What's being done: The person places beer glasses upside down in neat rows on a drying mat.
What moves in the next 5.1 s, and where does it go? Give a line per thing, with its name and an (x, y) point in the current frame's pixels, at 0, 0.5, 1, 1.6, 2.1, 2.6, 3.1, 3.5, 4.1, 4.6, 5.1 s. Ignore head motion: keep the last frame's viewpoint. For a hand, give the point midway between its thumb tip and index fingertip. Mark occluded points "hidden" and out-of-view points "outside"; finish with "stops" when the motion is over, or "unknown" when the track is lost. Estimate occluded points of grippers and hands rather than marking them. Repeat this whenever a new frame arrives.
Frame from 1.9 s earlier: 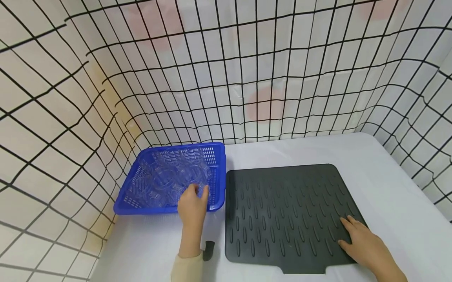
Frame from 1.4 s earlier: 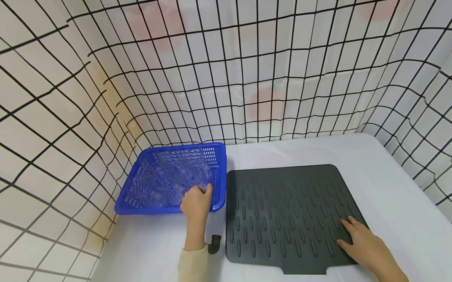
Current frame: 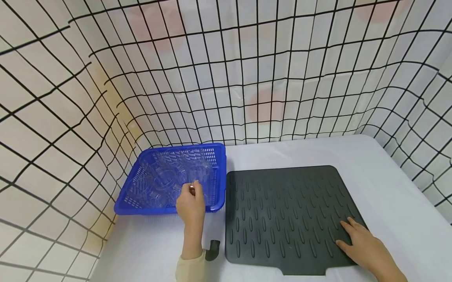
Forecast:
clear glass beer mug: (201, 179) (202, 178) (203, 177) (206, 176) (208, 175) (214, 175) (223, 175) (232, 176) (244, 179) (256, 182) (266, 186)
left hand: (199, 184) (196, 187) (193, 187) (194, 186) (195, 185) (200, 186) (208, 186) (215, 186) (227, 187) (236, 188) (246, 190)

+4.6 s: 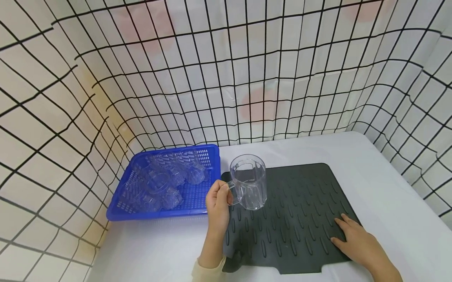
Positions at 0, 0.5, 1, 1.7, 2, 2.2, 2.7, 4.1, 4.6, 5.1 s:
clear glass beer mug: (249, 183) (260, 186) (270, 191) (280, 196) (282, 196) (284, 196) (283, 196) (288, 198) (292, 207) (293, 212)
left hand: (230, 190) (240, 191) (250, 194) (259, 197) (262, 199) (264, 199) (264, 199) (268, 207) (271, 215) (271, 220)

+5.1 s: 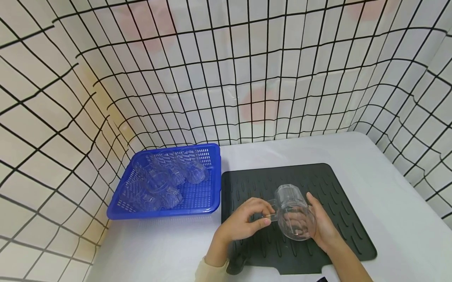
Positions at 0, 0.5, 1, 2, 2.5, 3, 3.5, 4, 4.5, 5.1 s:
clear glass beer mug: (294, 212) (295, 216) (295, 218) (291, 220) (289, 224) (288, 221) (287, 221) (289, 217) (295, 214) (301, 203)
left hand: (272, 221) (273, 224) (273, 223) (260, 199) (262, 202) (265, 203) (267, 205) (270, 203) (276, 200) (283, 191)
right hand: (302, 198) (299, 198) (298, 200) (297, 199) (295, 201) (295, 205) (296, 211) (297, 209) (303, 205) (308, 197)

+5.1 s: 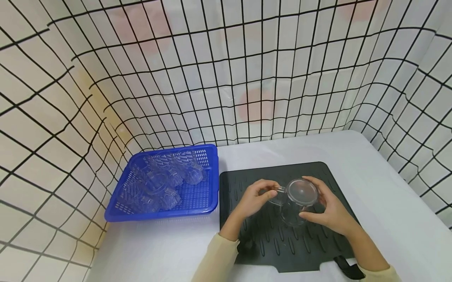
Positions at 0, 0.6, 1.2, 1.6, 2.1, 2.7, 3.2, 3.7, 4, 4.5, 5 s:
clear glass beer mug: (298, 201) (307, 191) (313, 179) (316, 174) (318, 169) (320, 167) stops
left hand: (280, 189) (290, 178) (298, 167) (300, 163) (303, 159) (305, 157) (303, 155) (298, 154) (289, 156) (278, 168) (272, 180)
right hand: (305, 195) (312, 184) (320, 173) (322, 167) (324, 162) (326, 160) (328, 158) (331, 159) (337, 163) (343, 172) (341, 190)

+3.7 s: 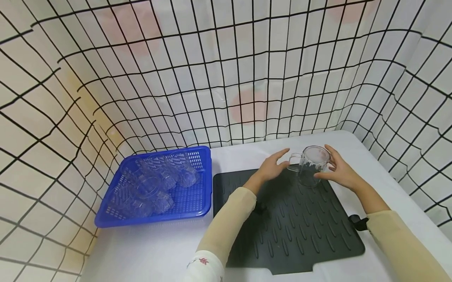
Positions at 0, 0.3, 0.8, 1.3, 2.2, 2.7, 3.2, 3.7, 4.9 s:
left hand: (291, 155) (282, 157) (271, 169) (265, 181) (238, 201) (198, 200) (167, 197) (164, 195) (169, 196)
right hand: (323, 159) (329, 163) (335, 172) (333, 190) (326, 213) (323, 221) stops

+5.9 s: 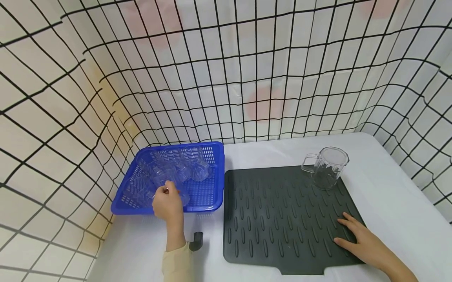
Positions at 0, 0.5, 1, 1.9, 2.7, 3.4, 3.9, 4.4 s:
clear glass beer mug: (172, 186) (172, 185) (172, 182) (184, 175) (210, 170) (228, 174) (239, 175) (249, 176)
left hand: (174, 185) (171, 184) (168, 185) (173, 186) (196, 183) (211, 184) (223, 183) (232, 181)

